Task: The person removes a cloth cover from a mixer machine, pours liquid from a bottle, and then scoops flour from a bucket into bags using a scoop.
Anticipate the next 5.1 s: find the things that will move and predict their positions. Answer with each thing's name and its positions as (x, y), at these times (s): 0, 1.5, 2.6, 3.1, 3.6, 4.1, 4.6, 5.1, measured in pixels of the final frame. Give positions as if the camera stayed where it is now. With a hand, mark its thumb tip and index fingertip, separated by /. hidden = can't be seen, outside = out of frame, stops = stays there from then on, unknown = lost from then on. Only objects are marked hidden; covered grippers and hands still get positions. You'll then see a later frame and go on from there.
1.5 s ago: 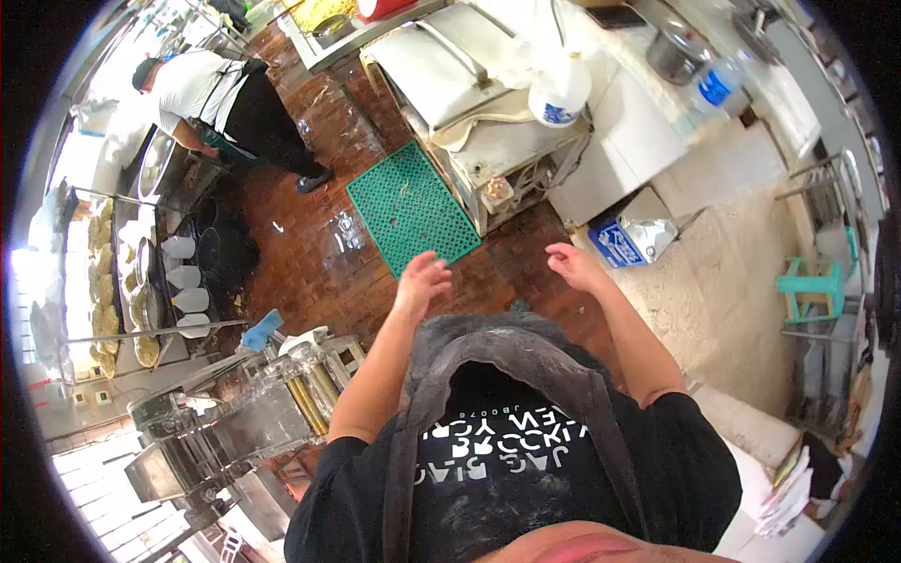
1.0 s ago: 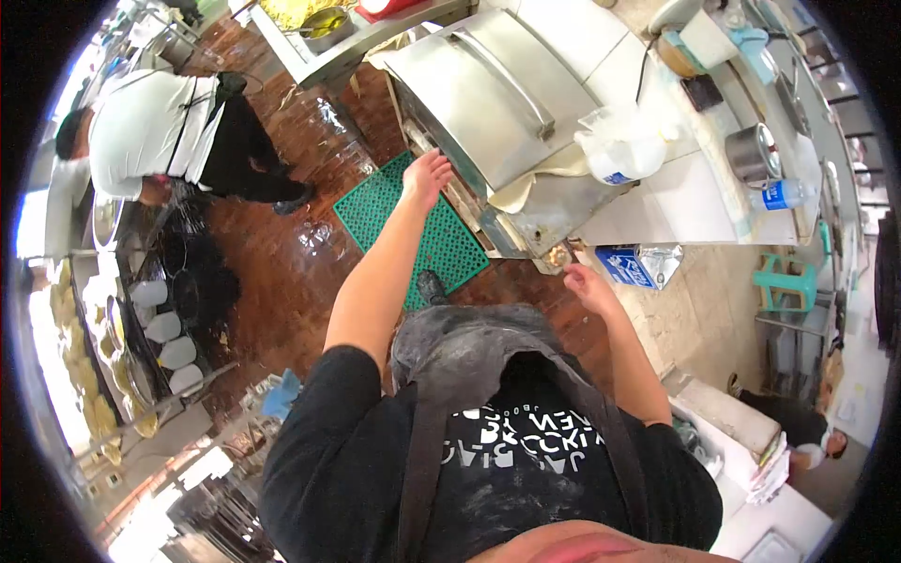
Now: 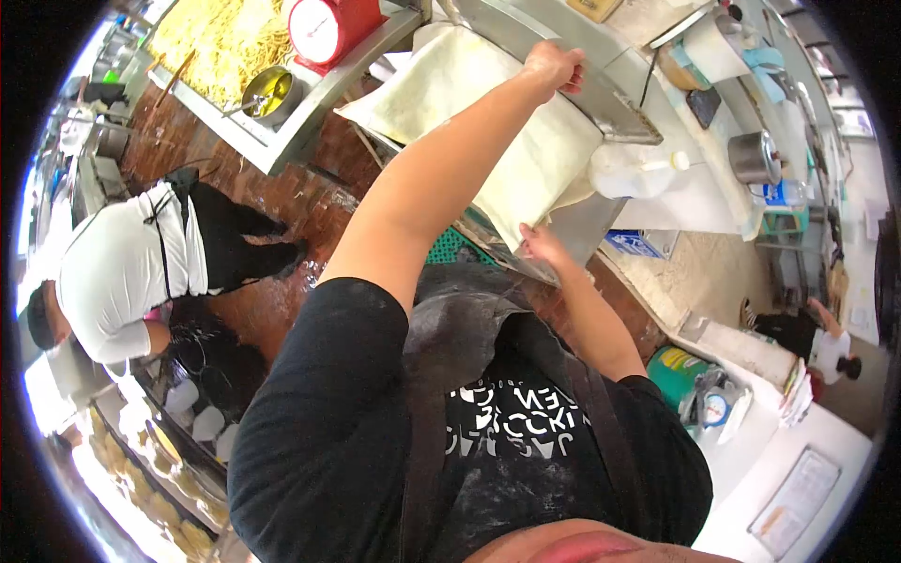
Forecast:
steel mixer lid: (574, 68) (533, 64) stops
cream cloth cover: (481, 124) (597, 342) (581, 245) (540, 246) (539, 278) (535, 279) (550, 267) (548, 264)
left hand: (583, 54)/(577, 65) (551, 280)/(547, 280) (598, 224)/(612, 221) (573, 264)/(585, 243) (501, 227)/(514, 247) (555, 288)/(540, 291) (494, 173)/(488, 181) (461, 142)/(472, 151)
right hand: (517, 224)/(519, 240) (626, 370)/(626, 330) (592, 266)/(619, 242) (545, 272)/(560, 252) (600, 296)/(589, 288) (568, 302)/(556, 283) (626, 290)/(632, 268) (664, 326)/(665, 311)

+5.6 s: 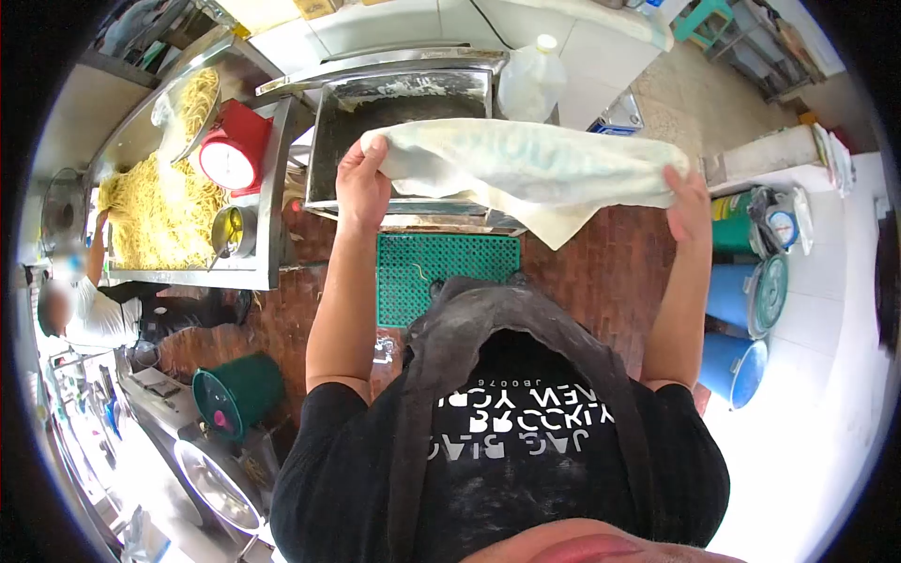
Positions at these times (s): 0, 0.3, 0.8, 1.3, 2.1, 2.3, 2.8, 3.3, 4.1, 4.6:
cream cloth cover: (524, 169) (532, 177) (507, 191) (503, 184) (485, 217) (476, 225) (479, 205) (527, 168) (518, 156) (518, 156)
left hand: (378, 139)/(391, 133) (375, 157)/(385, 149) (309, 209)/(333, 203) (486, 161)/(497, 146) (441, 188)/(417, 147) (471, 208)/(466, 194) (467, 175)/(476, 169) (435, 181)/(438, 174) (235, 43)/(229, 36) (229, 18)/(216, 9)
right hand: (663, 168)/(665, 145) (691, 170)/(697, 134) (696, 180)/(699, 172) (528, 167)/(534, 132) (509, 205)/(503, 191) (484, 183)/(480, 153) (503, 198)/(503, 183) (538, 178)/(556, 145) (535, 144)/(536, 128) (564, 101)/(567, 85)

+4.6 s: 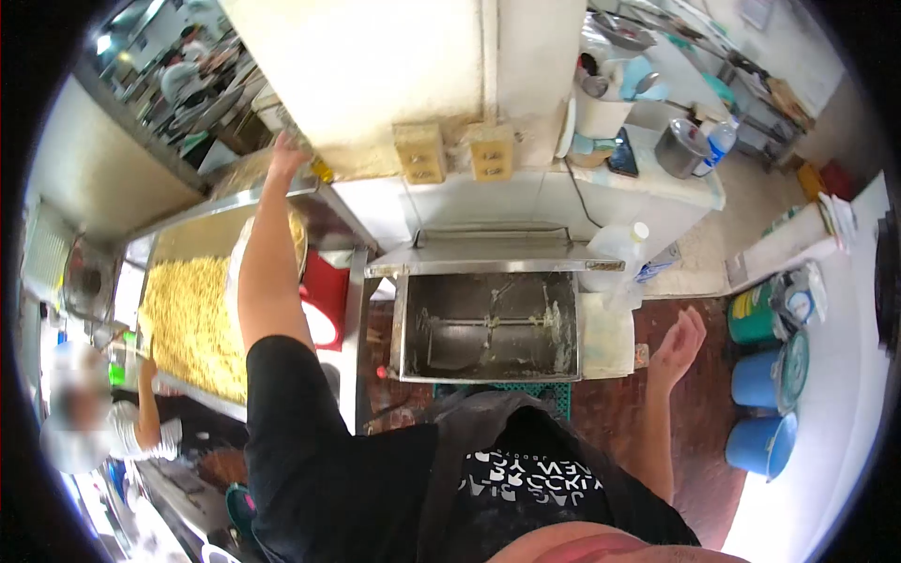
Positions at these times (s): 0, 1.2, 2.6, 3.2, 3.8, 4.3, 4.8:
clear glass drink bottle: (307, 152) (304, 131) (501, 169) (537, 92) (521, 14) (545, 13) outside
left hand: (311, 151)/(290, 130) (340, 176)/(301, 114) (444, 89)/outside (450, 14)/outside unknown
right hand: (678, 326)/(682, 313) outside outside outside stops

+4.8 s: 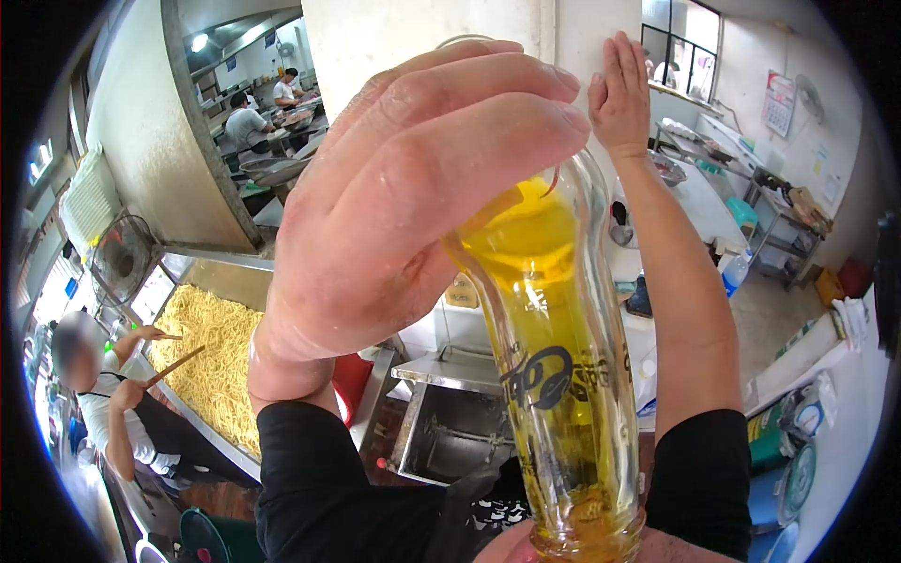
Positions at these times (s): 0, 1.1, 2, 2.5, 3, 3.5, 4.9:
clear glass drink bottle: (546, 321) (573, 306) (398, 231) (417, 222) (434, 245) (428, 395) (552, 369)
left hand: (530, 205)/(549, 124) (551, 190)/(607, 55) (414, 250)/(392, 208) (445, 272)/(418, 214) (458, 306)/(438, 231) (457, 440)/(452, 382) (523, 315)/(522, 247)
right hand: (601, 76)/(609, 43) (602, 76)/(609, 42) (602, 79)/(608, 46) (603, 76)/(609, 45) (603, 77)/(609, 44) (533, 320)/(545, 249) (602, 91)/(631, 54)

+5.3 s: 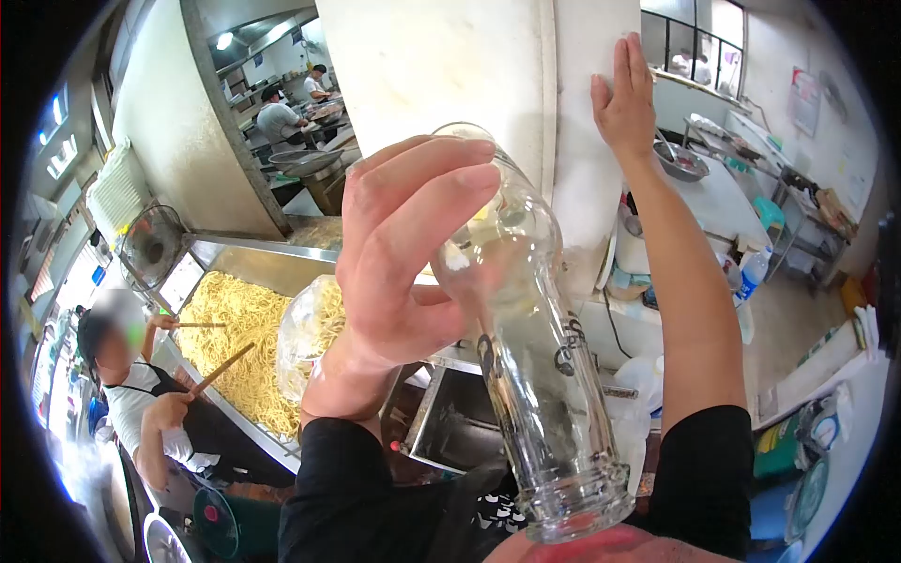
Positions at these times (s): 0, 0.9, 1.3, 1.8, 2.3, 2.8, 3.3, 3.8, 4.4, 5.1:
clear glass drink bottle: (524, 338) (532, 369) (571, 359) (433, 388) outside outside hidden outside hidden hidden
left hand: (514, 239)/(479, 166) (525, 202)/(448, 72) (559, 181)/(516, 52) (435, 423)/(410, 363) outside outside unknown
right hand: (598, 75)/(621, 42) (603, 76)/(625, 41) (604, 77)/(625, 42) (591, 77)/(613, 46) (583, 177)/(606, 147) outside outside outside outside outside

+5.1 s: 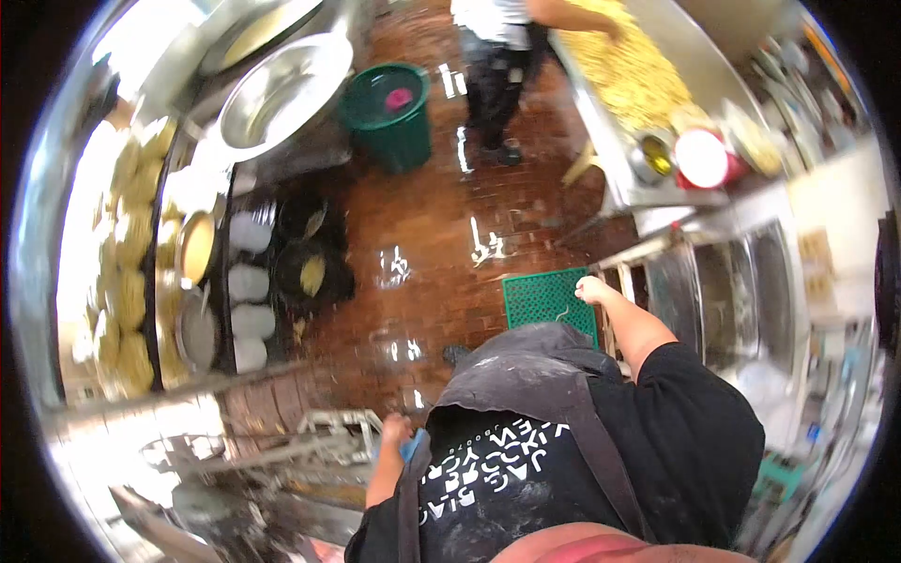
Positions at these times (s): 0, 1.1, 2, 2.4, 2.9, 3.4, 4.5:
left hand: (408, 415)/(408, 419) (535, 347)/(540, 343) (535, 353)/(527, 345) (475, 328)/(470, 326) (401, 197)/(389, 198) (448, 233)/(448, 235) (405, 75)/(398, 87)
right hand: (575, 295)/(580, 295) (679, 399)/(679, 392) (677, 346)/(671, 341) (597, 246)/(591, 243) (545, 125)/(543, 126) outside outside

